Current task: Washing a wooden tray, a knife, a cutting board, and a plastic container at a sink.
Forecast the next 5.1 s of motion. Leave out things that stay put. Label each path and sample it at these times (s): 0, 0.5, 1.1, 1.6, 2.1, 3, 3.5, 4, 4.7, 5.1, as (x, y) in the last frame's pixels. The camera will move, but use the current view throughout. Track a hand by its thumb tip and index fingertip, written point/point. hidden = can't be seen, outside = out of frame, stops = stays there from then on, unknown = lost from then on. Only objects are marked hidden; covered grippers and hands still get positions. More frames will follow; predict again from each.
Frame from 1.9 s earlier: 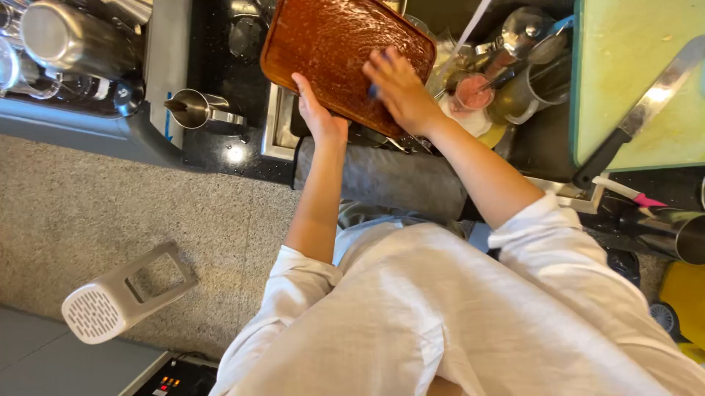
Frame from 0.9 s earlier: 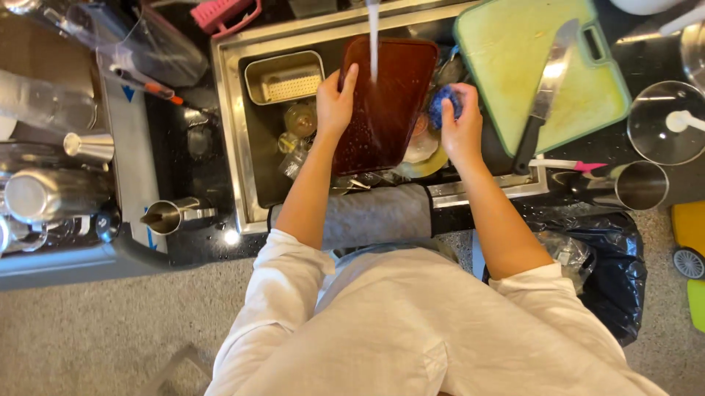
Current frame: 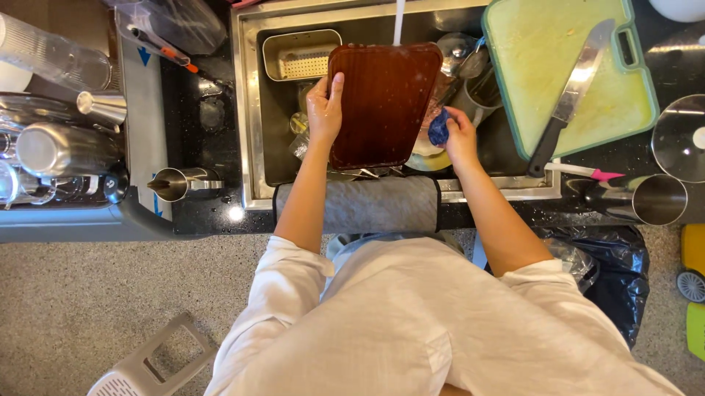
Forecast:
brown wooden tray: (381, 105) (359, 101) (403, 96) (401, 93) (370, 92) (384, 90) (363, 83) (333, 78) (388, 84) (431, 59)
blue scrubbing sponge: (439, 128) (441, 129) (465, 131) (463, 139) (457, 137) (453, 132) (457, 51) outside stops
left hand: (340, 75)/(333, 93) (312, 77)/(322, 96) (348, 45)/(361, 61) (360, 41)/(364, 48) (328, 47)/(331, 62) (400, 39)/(381, 38) (331, 46)/(321, 39) (291, 57)/(297, 61) (355, 32)/(352, 45) outside
right hand: (449, 117)/(444, 105) (452, 118)/(447, 107) (471, 132)/(479, 113) (473, 137)/(474, 120) (472, 134)/(472, 116) (466, 127)/(463, 113) (473, 46)/(481, 43) outside (433, 54)/(426, 44) (497, 39)/(475, 31)

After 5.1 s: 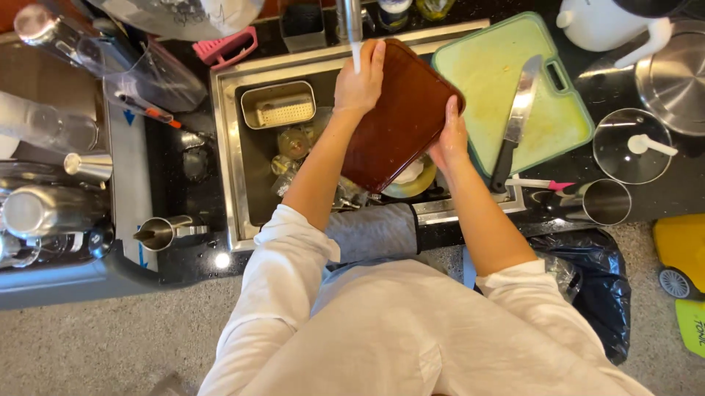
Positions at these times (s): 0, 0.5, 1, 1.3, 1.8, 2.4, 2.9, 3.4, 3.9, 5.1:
brown wooden tray: (399, 114) (311, 153) (355, 153) (376, 137) (323, 158) (327, 146) (293, 160) (259, 140) (270, 172) (242, 145)
left hand: (378, 48)/(375, 45) (286, 154)/(285, 161) (319, 138)/(311, 131) (359, 83)/(341, 61) (275, 142)/(287, 162) (281, 128)/(283, 149) (244, 157)/(250, 175) (205, 152)/(214, 145) (222, 158)/(242, 166) (244, 213)/(273, 193)
right hand: (455, 96)/(435, 87) (334, 97)/(339, 100) (401, 121)/(382, 120) (432, 121)/(410, 113) (340, 99)/(346, 95) (378, 138)/(371, 126) (349, 21)/(331, 41) (299, 5)/(286, 13) (320, 170)/(295, 151) (286, 163)/(272, 153)

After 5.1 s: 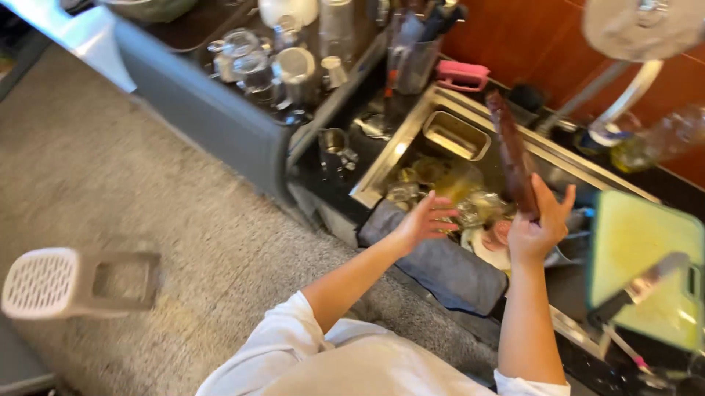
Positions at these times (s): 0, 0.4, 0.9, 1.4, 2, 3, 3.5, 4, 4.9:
brown wooden tray: (513, 156) (330, 98) outside outside outside hidden hidden hidden outside
large black-handled knife: (639, 288) (639, 288) (639, 288) (639, 288) (639, 288) (639, 288) (639, 288) (639, 288) (618, 233)
left hand: (432, 193)/(450, 201) (302, 119)/(332, 104) outside outside outside (276, 121)/(266, 149) (412, 245)/(404, 267) (496, 255)/(494, 274) (570, 122)/(567, 133)
right hand: (526, 192)/(531, 178) (344, 127)/(325, 117) outside outside outside (389, 213)/(391, 209) (443, 354)/(449, 348) (557, 337)/(576, 341) (598, 275)/(631, 279)

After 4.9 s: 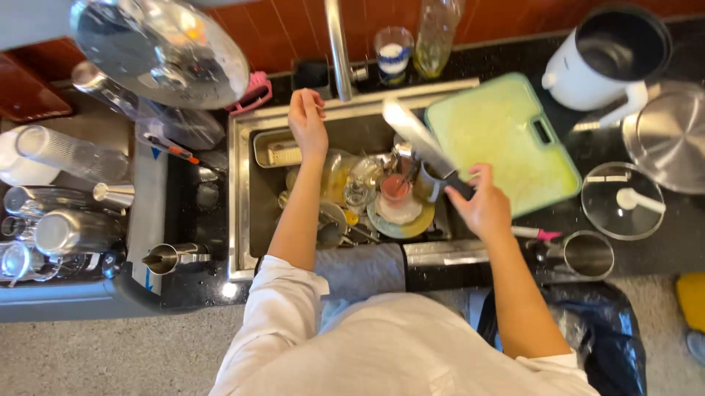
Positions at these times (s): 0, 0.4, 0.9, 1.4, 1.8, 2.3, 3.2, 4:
blue scrubbing sponge: (393, 61) (393, 61) (393, 61) hidden hidden hidden hidden (401, 198)
large black-handled knife: (427, 148) (405, 157) (398, 148) (369, 162) (403, 174) (371, 206) (365, 208) (403, 180)
left hand: (307, 91)/(319, 98) (378, 46)/(359, 26) (366, 118)/(364, 111) (405, 182)/(395, 153) (369, 199)/(354, 177) (391, 201)/(415, 201) (365, 212)/(375, 213) (390, 209)/(401, 217)
right hand: (451, 190)/(476, 171) (440, 177)/(447, 162) (424, 166)/(427, 148) (412, 166)/(411, 149) (435, 171)/(440, 176) (405, 205)/(409, 213) (371, 48)/(385, 54) (407, 214)/(408, 203)

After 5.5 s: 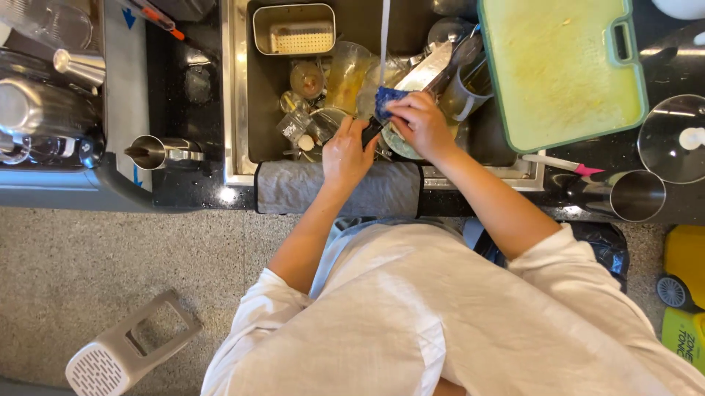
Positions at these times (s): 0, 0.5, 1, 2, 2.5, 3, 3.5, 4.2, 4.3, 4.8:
blue scrubbing sponge: (388, 102) (371, 105) (378, 99) outside hidden hidden hidden hidden hidden hidden
large black-handled knife: (410, 86) (399, 85) (400, 81) (347, 81) (377, 54) (391, 34) (384, 43) (416, 35) (423, 32) (411, 42)
left hand: (378, 137)/(366, 126) (366, 138)/(356, 127) (368, 133)/(355, 124) (339, 107)/(332, 103) (363, 47)/(346, 41) unknown
right hand: (392, 113)/(389, 104) (376, 122)/(376, 117) (382, 112)/(383, 108) outside outside (383, 40)/(392, 31) (396, 8)/(382, 9) outside outside outside/(434, 6)

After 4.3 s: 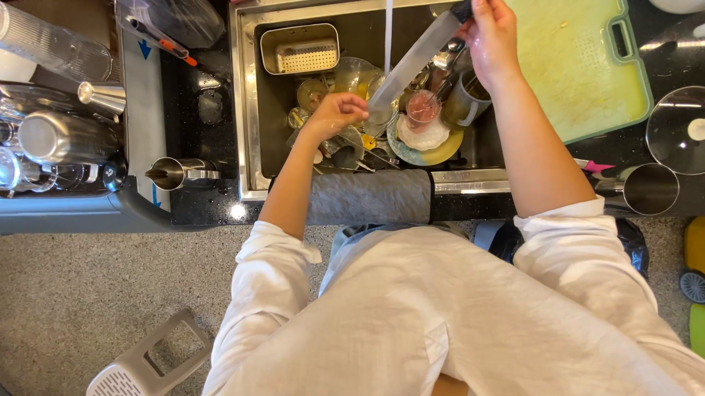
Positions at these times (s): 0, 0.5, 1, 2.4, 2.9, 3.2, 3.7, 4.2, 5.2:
large black-handled knife: (419, 57) (409, 66) (382, 77) (400, 81) (386, 48) outside outside hidden hidden
green plastic cutting board: (573, 64) (573, 64) (573, 64) (573, 64) (573, 64) (573, 64) (573, 64) (573, 64) (554, 67)
left hand: (367, 114)/(367, 107) (359, 106)/(354, 98) (372, 88)/(373, 83) (343, 131)/(338, 127) (319, 99)/(305, 87) (208, 80)/(212, 64) (141, 70)/(155, 59) (309, 81)/(330, 89) (379, 54)/(394, 63)
right hand: outside/(469, 1) (415, 15)/(429, 33) (377, 22)/(390, 39) (429, 36)/(423, 51) (394, 38)/(395, 21) outside outside (417, 90)/(402, 84) (493, 144)/(488, 134)

